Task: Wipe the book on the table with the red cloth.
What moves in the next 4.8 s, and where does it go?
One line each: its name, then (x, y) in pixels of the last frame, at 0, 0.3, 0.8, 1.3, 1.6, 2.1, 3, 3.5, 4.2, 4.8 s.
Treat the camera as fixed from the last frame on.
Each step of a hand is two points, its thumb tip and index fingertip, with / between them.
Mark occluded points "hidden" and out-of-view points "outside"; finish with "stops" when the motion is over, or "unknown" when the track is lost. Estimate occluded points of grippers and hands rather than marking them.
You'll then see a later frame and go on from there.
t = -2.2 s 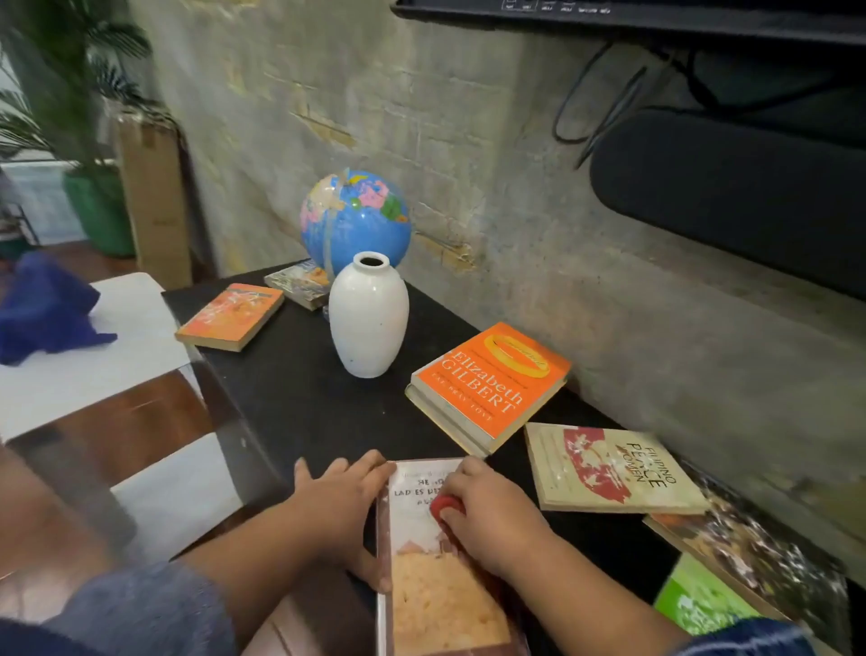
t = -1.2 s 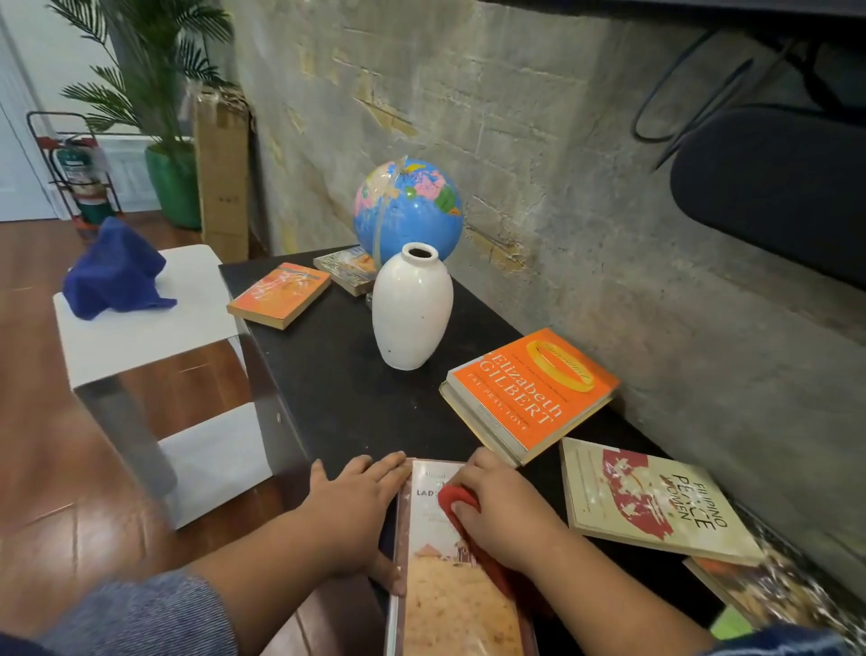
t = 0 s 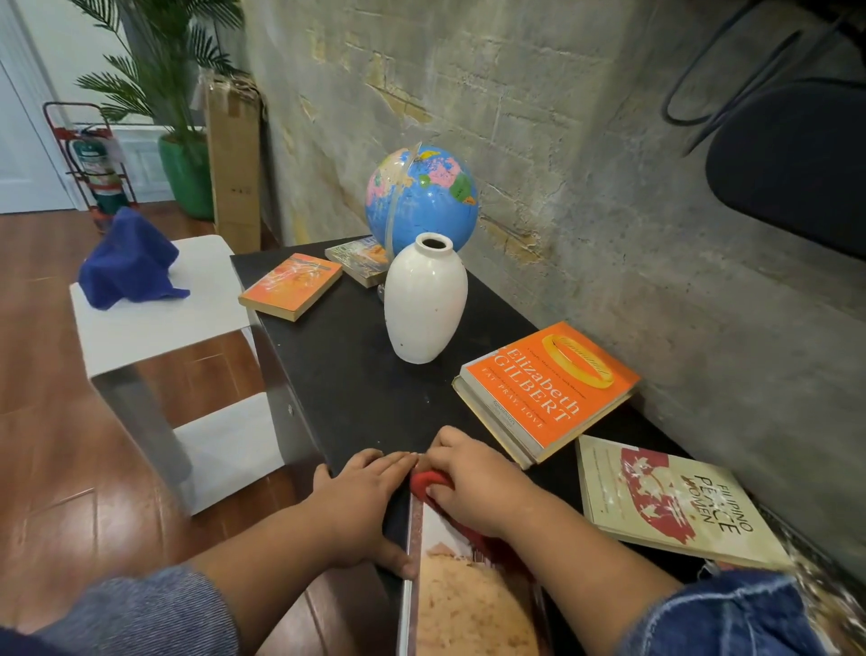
red cloth: (436, 495) (439, 517) (427, 535) (441, 566) (441, 576) (478, 614) (441, 652) outside (508, 561) (473, 567)
left hand: (422, 566)/(418, 449) (422, 567)/(427, 451) (420, 567)/(429, 457) (413, 564)/(428, 459) (417, 573)/(426, 461) (422, 609)/(432, 489) (420, 610)/(429, 491) (422, 602)/(428, 492) stops
right hand: (420, 478)/(410, 461) (427, 502)/(411, 490) (423, 530)/(406, 512) (430, 561)/(416, 541) (435, 572)/(421, 552) (464, 604)/(453, 577) (423, 646)/(416, 617) outside/(398, 649) (495, 520)/(498, 458) (444, 505)/(424, 463)

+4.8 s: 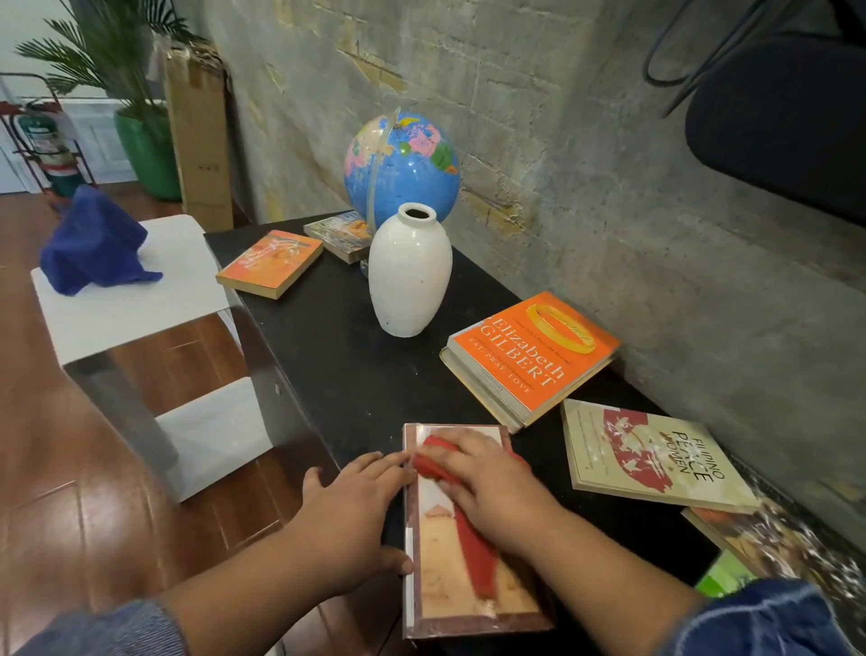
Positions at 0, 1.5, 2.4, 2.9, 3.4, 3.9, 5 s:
red cloth: (467, 525) (518, 557) (515, 437) (537, 509) (572, 559) (543, 463) (542, 467)
No. 1 Ladies' Detective Agency book: (467, 521) (471, 519) (466, 522) (455, 506) (479, 407) (525, 337) (531, 337)
left hand: (422, 557)/(422, 457) (418, 547)/(371, 534) (421, 492)/(405, 497) (405, 473)/(393, 473) (401, 396)/(402, 403) (469, 348)/(473, 334) (468, 361)/(457, 316)
right hand: (438, 469)/(416, 431) (522, 560)/(481, 532) (525, 413)/(496, 387) (547, 462)/(532, 423) (537, 478)/(529, 459) (527, 392)/(543, 357) (534, 391)/(546, 365)

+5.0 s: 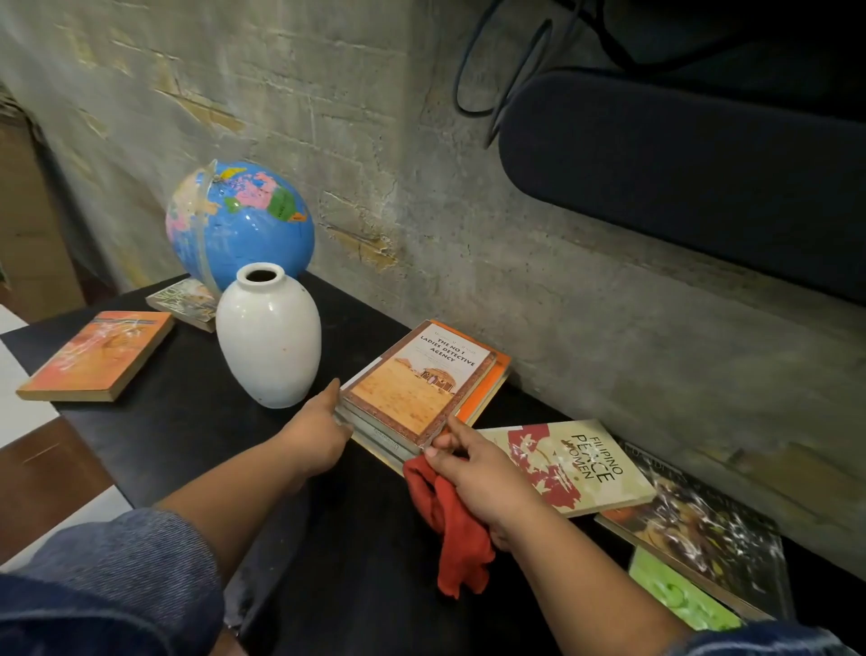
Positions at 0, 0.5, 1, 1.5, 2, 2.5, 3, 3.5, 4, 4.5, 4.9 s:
red cloth: (451, 527) (704, 645) outside outside outside outside outside outside outside (599, 645) (581, 653)
green Personal Finance Questions book: (679, 595) (679, 595) (679, 595) outside outside outside outside (489, 651) stops
left hand: (355, 425)/(336, 374) (469, 528)/(494, 520) outside/(572, 631) (421, 613)/(484, 649) outside/(426, 612) (398, 654)/(419, 603) (398, 647)/(427, 606) unknown
right hand: (426, 447)/(436, 410) (661, 548)/(640, 543) outside outside (625, 654)/(610, 617) (596, 619)/(586, 594) (590, 589)/(583, 571) (585, 577)/(575, 565) (573, 563)/(567, 551) (561, 541)/(554, 527) (534, 555)/(524, 539)

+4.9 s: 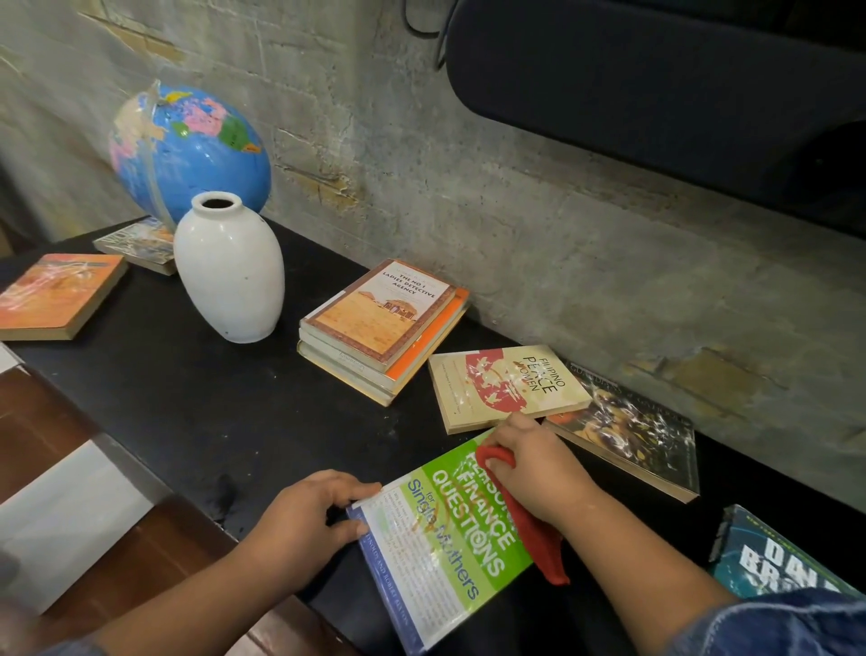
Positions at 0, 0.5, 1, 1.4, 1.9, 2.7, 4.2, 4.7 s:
red cloth: (525, 521) (523, 522) (512, 521) (515, 529) (527, 566) (531, 607) (517, 548) (504, 545)
right hand: (487, 449)/(479, 440) (478, 452)/(468, 443) (468, 451)/(460, 442) (467, 475)/(456, 467) (483, 504)/(471, 493) (482, 544)/(471, 528) (481, 467)/(477, 459) (458, 472)/(452, 460)

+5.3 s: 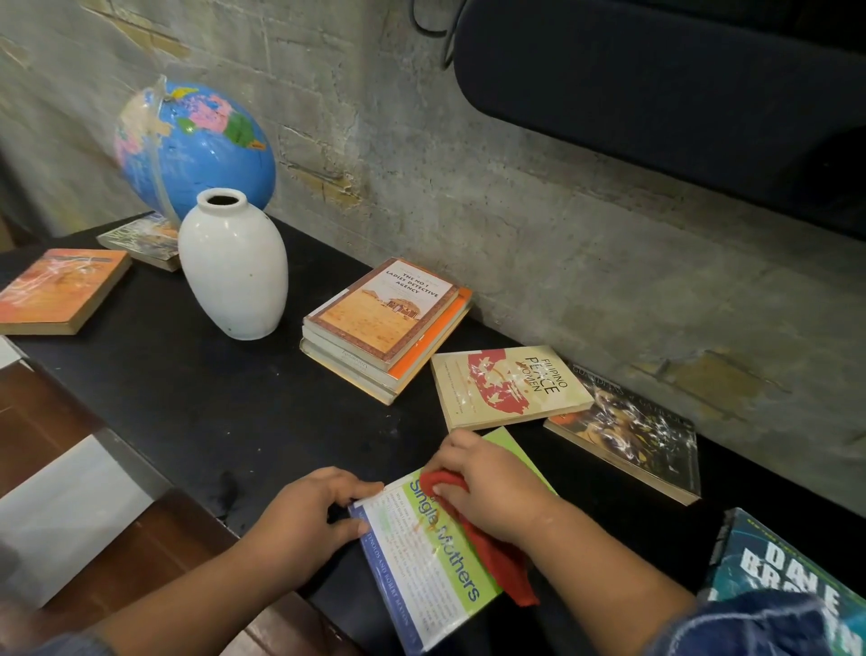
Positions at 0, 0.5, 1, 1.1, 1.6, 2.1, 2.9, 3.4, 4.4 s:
red cloth: (487, 544) (492, 553) (530, 553) (533, 546) (523, 595) (531, 616) (418, 651) (431, 652) (437, 632)
green Personal Finance Questions book: (449, 536) (450, 537) (449, 535) (449, 535) (452, 536) (449, 537) (445, 524) (440, 518) (439, 519)
right hand: (428, 475)/(417, 461) (430, 495)/(417, 481) (487, 492)/(477, 481) (508, 470)/(501, 458) (485, 555)/(474, 539) (498, 528)/(492, 507) (421, 566)/(427, 553) (445, 554)/(451, 544) (441, 526)/(454, 514)

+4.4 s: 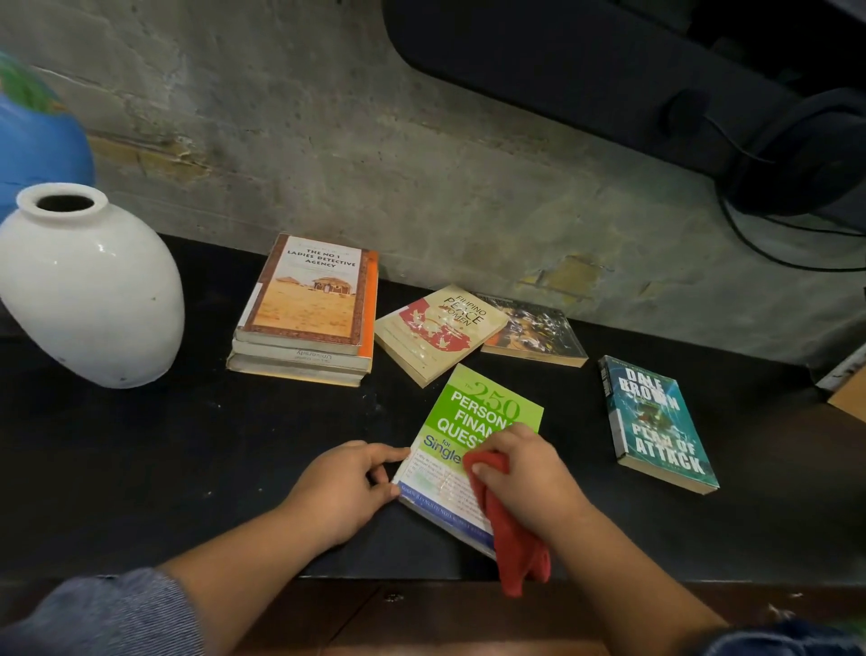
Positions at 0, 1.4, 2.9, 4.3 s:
red cloth: (509, 530) (459, 483) (475, 468) (466, 442)
left hand: (399, 481)/(415, 437) (396, 482)/(415, 440) (396, 485)/(418, 447) (397, 492)/(397, 476)
right hand: (473, 458)/(473, 446) (450, 489)/(436, 459) (469, 484)/(452, 453) (459, 427)/(444, 405)

